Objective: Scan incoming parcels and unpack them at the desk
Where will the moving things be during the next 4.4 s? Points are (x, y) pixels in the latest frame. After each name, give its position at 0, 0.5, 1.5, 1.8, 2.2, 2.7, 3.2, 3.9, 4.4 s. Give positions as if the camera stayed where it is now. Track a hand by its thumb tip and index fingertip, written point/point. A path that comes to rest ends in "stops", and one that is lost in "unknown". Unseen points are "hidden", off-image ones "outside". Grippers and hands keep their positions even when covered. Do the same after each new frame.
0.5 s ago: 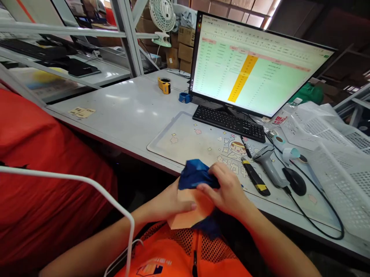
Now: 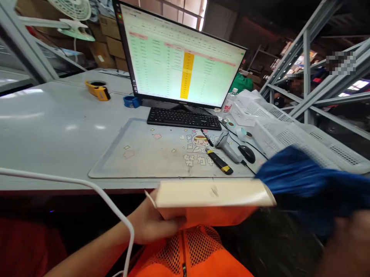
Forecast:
blue plastic mailer bag: (255, 218) (321, 235) hidden hidden hidden hidden hidden hidden hidden
flat beige paper package: (213, 202) (181, 152) (173, 155) (159, 157) (156, 159) stops
gray barcode scanner: (228, 148) (228, 148) (218, 147) (218, 137) (225, 137) (225, 131) stops
left hand: (185, 219)/(195, 191) (172, 148)/(173, 142) (169, 141)/(168, 142) (149, 145)/(151, 147) (144, 150)/(143, 149) stops

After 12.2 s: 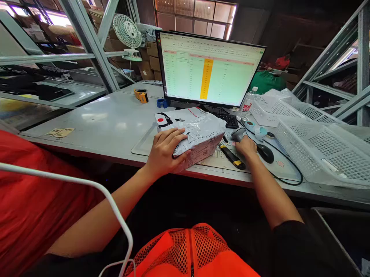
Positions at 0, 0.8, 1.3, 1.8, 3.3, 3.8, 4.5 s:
black and yellow utility knife: (232, 157) (232, 157) (232, 157) (232, 157) (226, 154) (176, 101) (199, 122)
gray barcode scanner: (240, 138) (241, 150) (226, 125) (195, 123) stops
white printed plastic mailer bag: (192, 135) (189, 135) (170, 136) (171, 131) (170, 135) (166, 136) (172, 134)
left hand: (191, 150)/(190, 138) (182, 147)/(184, 136) (152, 148)/(150, 130) (159, 145)/(156, 129) (162, 146)/(157, 132) (127, 122)/(139, 123) (157, 137)/(157, 141)
right hand: (236, 143)/(244, 140) (249, 168)/(249, 162) (238, 147)/(244, 142) (221, 126)/(224, 122) (225, 161)/(225, 152) (183, 107)/(175, 100) (206, 124)/(195, 123)

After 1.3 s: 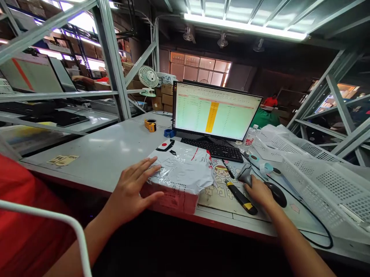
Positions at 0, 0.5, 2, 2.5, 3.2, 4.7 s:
black and yellow utility knife: (241, 198) (241, 198) (236, 193) (194, 144) (211, 162) (237, 198)
gray barcode scanner: (246, 175) (222, 180) stops
white printed plastic mailer bag: (180, 174) (181, 168) (180, 173) (175, 173) (183, 172) (194, 186)
left hand: (160, 187)/(161, 167) (167, 183)/(167, 166) (171, 185)/(167, 169) (140, 159)/(150, 157) (168, 176)/(167, 180) (181, 188)/(167, 194)
right hand: (245, 183)/(251, 177) (226, 158)/(229, 155) (234, 201)/(232, 188) (196, 146)/(188, 138) (217, 163)/(205, 159) (192, 146)/(194, 151)

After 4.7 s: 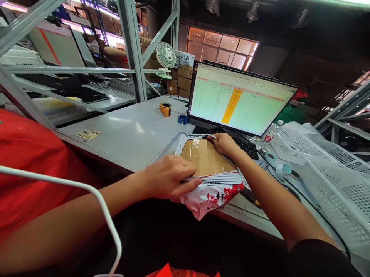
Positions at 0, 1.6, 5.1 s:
white printed plastic mailer bag: (208, 178) (207, 197) hidden
Sbeauty cardboard box: (216, 158) (208, 159) (153, 130)
taped cardboard box: (191, 154) (175, 155) (158, 156)
left hand: (199, 180)/(184, 184) (207, 190)/(207, 164) (153, 155)/(144, 146)
right hand: (208, 137)/(209, 142) (227, 173)/(214, 166) unknown

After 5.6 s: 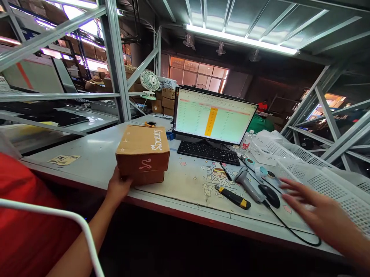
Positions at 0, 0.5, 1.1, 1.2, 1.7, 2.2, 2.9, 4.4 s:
black and yellow utility knife: (233, 197) (233, 197) (233, 197) (233, 197) (233, 197) (236, 187) (246, 186) (228, 178)
Sbeauty cardboard box: (143, 149) (158, 157) (163, 172) (166, 172) (195, 175) (191, 177) (193, 179) (186, 171)
taped cardboard box: (146, 175) (133, 155) (141, 158) stops
left hand: (137, 171)/(128, 162) (126, 175)/(127, 155) (146, 165)/(151, 160) (158, 170)/(154, 160) (184, 196)/(186, 171) (178, 188)/(171, 163) (180, 192)/(178, 174) (178, 179)/(175, 171)

